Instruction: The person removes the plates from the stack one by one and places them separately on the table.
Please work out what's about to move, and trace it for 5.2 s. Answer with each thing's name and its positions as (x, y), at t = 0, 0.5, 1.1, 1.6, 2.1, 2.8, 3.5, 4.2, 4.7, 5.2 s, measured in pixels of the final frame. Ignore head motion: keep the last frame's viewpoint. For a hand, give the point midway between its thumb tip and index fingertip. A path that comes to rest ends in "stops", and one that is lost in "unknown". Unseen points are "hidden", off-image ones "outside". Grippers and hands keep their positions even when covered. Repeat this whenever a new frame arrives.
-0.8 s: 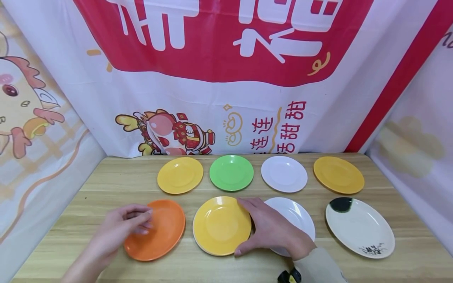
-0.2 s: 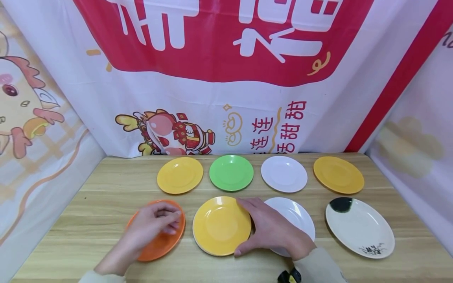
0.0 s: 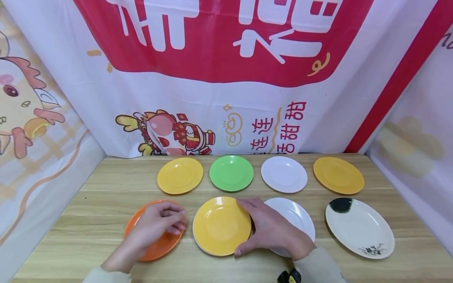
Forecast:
yellow plate: (222, 226) (222, 226) (222, 226) (222, 226) (222, 225) (221, 225) (217, 223) (215, 222) (211, 217) (207, 211)
left hand: (182, 212) (191, 214) (196, 217) (196, 218) (198, 218) (196, 216) (191, 211) (189, 210) (185, 208) (180, 204)

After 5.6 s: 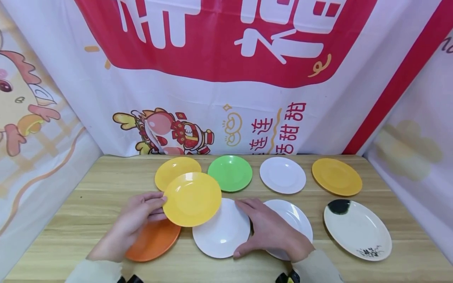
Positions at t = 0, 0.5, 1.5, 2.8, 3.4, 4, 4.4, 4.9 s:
yellow plate: (192, 199) (182, 196) (144, 187) (120, 193) stops
left hand: (164, 196) (153, 195) (120, 193) (96, 201) (95, 204) (92, 208) (93, 209) (87, 207)

